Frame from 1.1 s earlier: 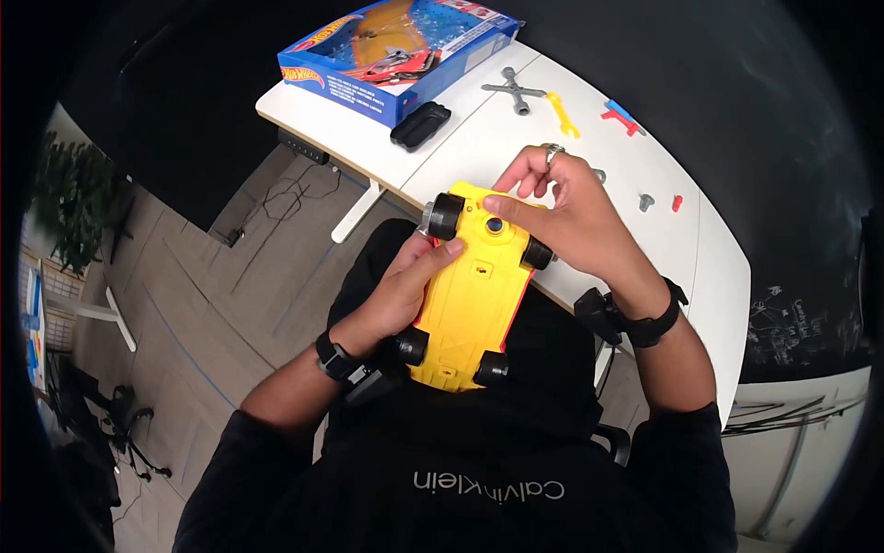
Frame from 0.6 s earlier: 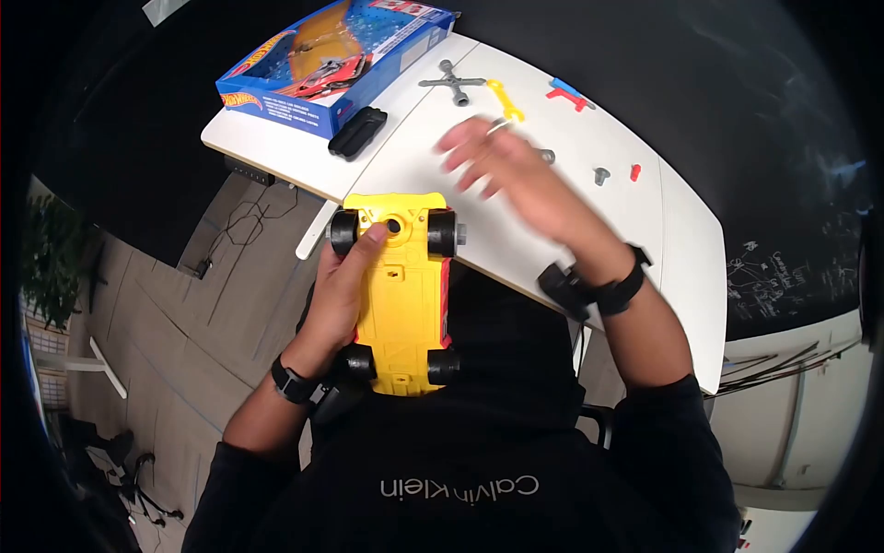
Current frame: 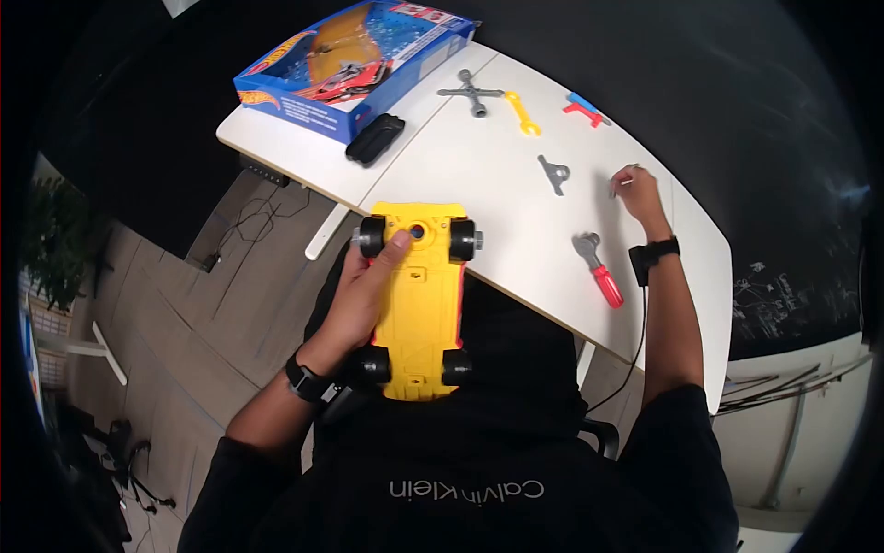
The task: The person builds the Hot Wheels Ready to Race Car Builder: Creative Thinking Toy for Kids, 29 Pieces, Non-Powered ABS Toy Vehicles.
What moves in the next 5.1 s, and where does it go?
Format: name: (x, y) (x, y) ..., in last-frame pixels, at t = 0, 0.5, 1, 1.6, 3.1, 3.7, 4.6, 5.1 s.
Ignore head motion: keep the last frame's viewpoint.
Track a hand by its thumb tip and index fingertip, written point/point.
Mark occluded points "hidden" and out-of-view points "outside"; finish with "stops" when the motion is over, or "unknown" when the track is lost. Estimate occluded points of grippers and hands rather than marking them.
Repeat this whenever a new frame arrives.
red and yellow toy car: (417, 300) (413, 301) (408, 302) (416, 302) (427, 309) (431, 306) (444, 263) (435, 241)
gray plastic screw: (613, 185) (417, 225) (426, 236) (427, 236) (443, 236) (449, 236) hidden hidden
left hand: (402, 230)/(413, 226) (401, 237)/(405, 224) (404, 247)/(404, 227) (402, 268)/(398, 221) (441, 293)/(418, 235) (445, 307)/(422, 240) (351, 243)/(377, 205) (396, 253)/(381, 217)
right hand: (610, 181)/(613, 176) (431, 238)/(423, 226) (427, 259)/(424, 223) (440, 259)/(435, 199) (460, 251)/(453, 237) (459, 254)/(451, 234) (541, 351)/(536, 357) (513, 344)/(512, 273)

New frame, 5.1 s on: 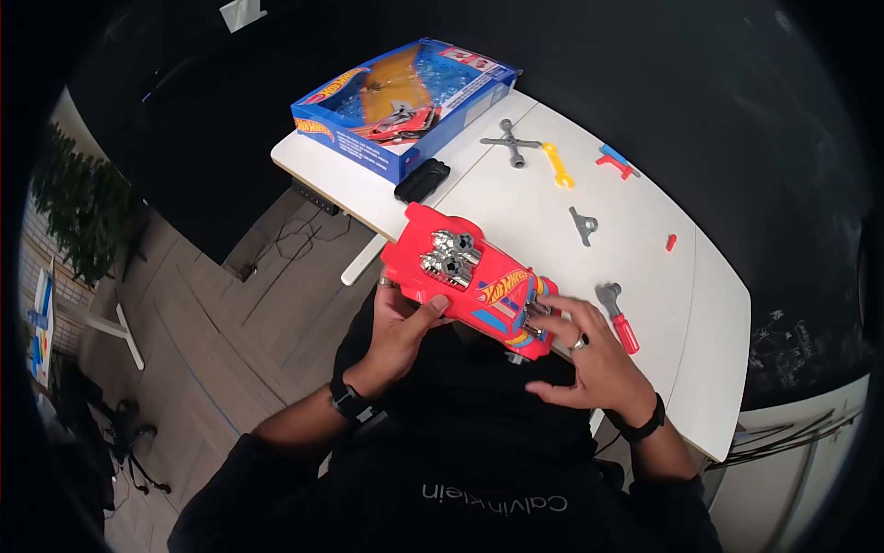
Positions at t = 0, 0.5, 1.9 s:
red and yellow toy car: (472, 283) (511, 263) (642, 238)
left hand: (438, 291)/(426, 257) (444, 314)/(447, 253) (492, 317)/(492, 304)
right hand: (532, 379)/(536, 317) (539, 324)/(563, 232) (638, 258)/(662, 225)

